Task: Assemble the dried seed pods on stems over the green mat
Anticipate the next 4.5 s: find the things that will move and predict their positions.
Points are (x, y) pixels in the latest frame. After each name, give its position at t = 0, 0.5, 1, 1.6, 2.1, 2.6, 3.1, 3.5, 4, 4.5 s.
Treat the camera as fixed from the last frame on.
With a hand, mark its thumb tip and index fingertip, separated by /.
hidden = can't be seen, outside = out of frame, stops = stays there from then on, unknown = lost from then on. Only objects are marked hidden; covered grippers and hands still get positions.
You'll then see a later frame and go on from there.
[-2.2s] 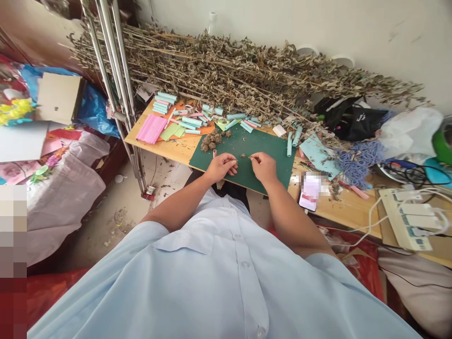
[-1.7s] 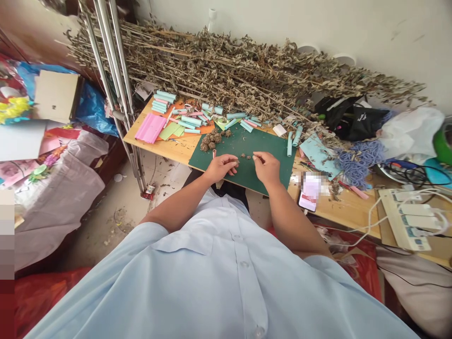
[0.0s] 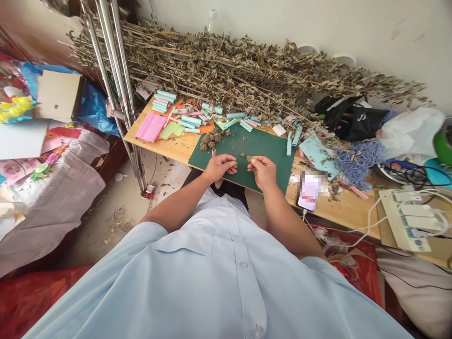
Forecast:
small brown herb ball: hidden hidden hidden hidden hidden (238, 166) (238, 166) (246, 165) (258, 160) hidden
right hand: (252, 158)/(252, 159) (256, 160)/(251, 162) (248, 165)/(246, 162) (239, 165)/(238, 164) (239, 166)/(237, 164) (239, 166)/(237, 169) (236, 166)/(237, 168) (247, 164)/(247, 164) (260, 163)/(256, 164) (250, 164)/(248, 162)

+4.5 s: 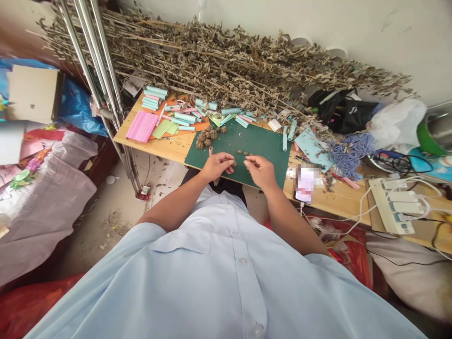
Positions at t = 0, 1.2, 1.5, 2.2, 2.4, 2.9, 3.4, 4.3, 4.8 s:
small brown herb ball: hidden (234, 165) (235, 163) (254, 162) stops
right hand: (247, 161)/(245, 159) (234, 165)/(234, 165) (236, 163)/(237, 162) (258, 164)/(251, 163) (262, 162)/(257, 159) (235, 165)/(234, 163) (235, 165)/(232, 166) (234, 163)/(235, 163) (249, 169)/(248, 168)

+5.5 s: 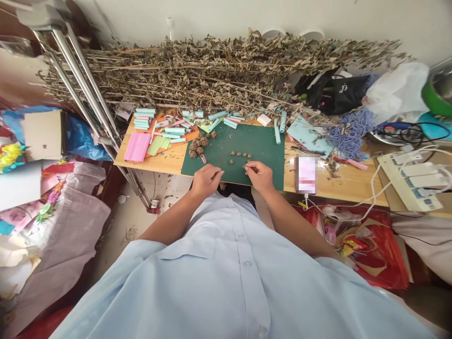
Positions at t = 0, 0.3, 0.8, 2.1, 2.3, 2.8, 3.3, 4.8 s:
small pink paper tube: (203, 159) (200, 160) (220, 165) (224, 167) stops
left hand: (221, 171)/(221, 172) (210, 163)/(202, 153) (228, 167)/(224, 169) (232, 169)/(230, 172) (232, 168)/(233, 169) (231, 168)/(232, 171) (230, 168)/(230, 172) (232, 169)/(232, 168)
right hand: (247, 167)/(246, 168) (247, 166)/(247, 166) (247, 166)/(248, 166) (231, 165)/(227, 169) (231, 165)/(227, 167) (232, 166)/(231, 169) (231, 166)/(230, 168) (237, 159)/(233, 160)

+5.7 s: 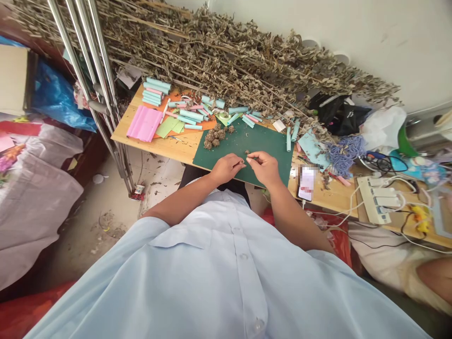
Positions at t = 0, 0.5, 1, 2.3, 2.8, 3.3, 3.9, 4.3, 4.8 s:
right hand: (248, 159)/(247, 157) (244, 162)/(244, 163) (248, 164)/(244, 167) (245, 167)/(246, 164) (242, 166)/(245, 161) (245, 164)/(244, 166) (248, 166)/(244, 169) (247, 165)/(243, 167) (242, 165)/(237, 159)

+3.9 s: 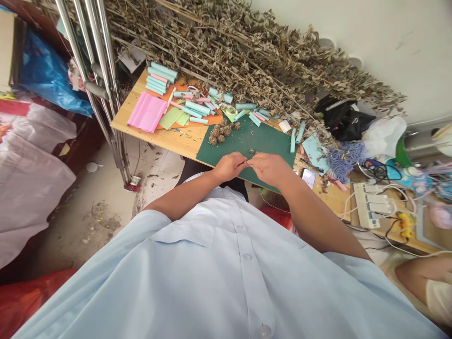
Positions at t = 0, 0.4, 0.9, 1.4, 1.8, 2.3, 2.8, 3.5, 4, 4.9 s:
right hand: (253, 165)/(247, 167) (252, 163)/(247, 165) (247, 163)/(242, 157) (250, 163)/(244, 160) (249, 165)/(243, 164) (254, 165)/(248, 164) (252, 168)/(244, 163) (249, 167)/(244, 165) (247, 167)/(243, 165) (264, 161)/(264, 163)

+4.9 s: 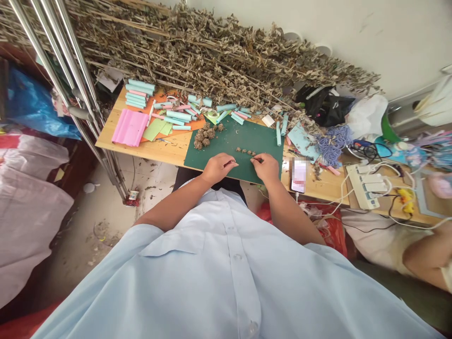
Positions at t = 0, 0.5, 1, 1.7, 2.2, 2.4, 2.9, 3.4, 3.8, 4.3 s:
small brown herb ball: (252, 160) (238, 162) (236, 164) hidden hidden hidden hidden hidden hidden hidden
right hand: (252, 159)/(254, 160) (237, 161)/(238, 163) (237, 163)/(235, 164) (238, 164)/(235, 167) (235, 163)/(234, 162) (234, 162)/(234, 164) (238, 164)/(234, 163) (236, 165)/(232, 167) (234, 165)/(232, 166) (238, 167)/(236, 162)

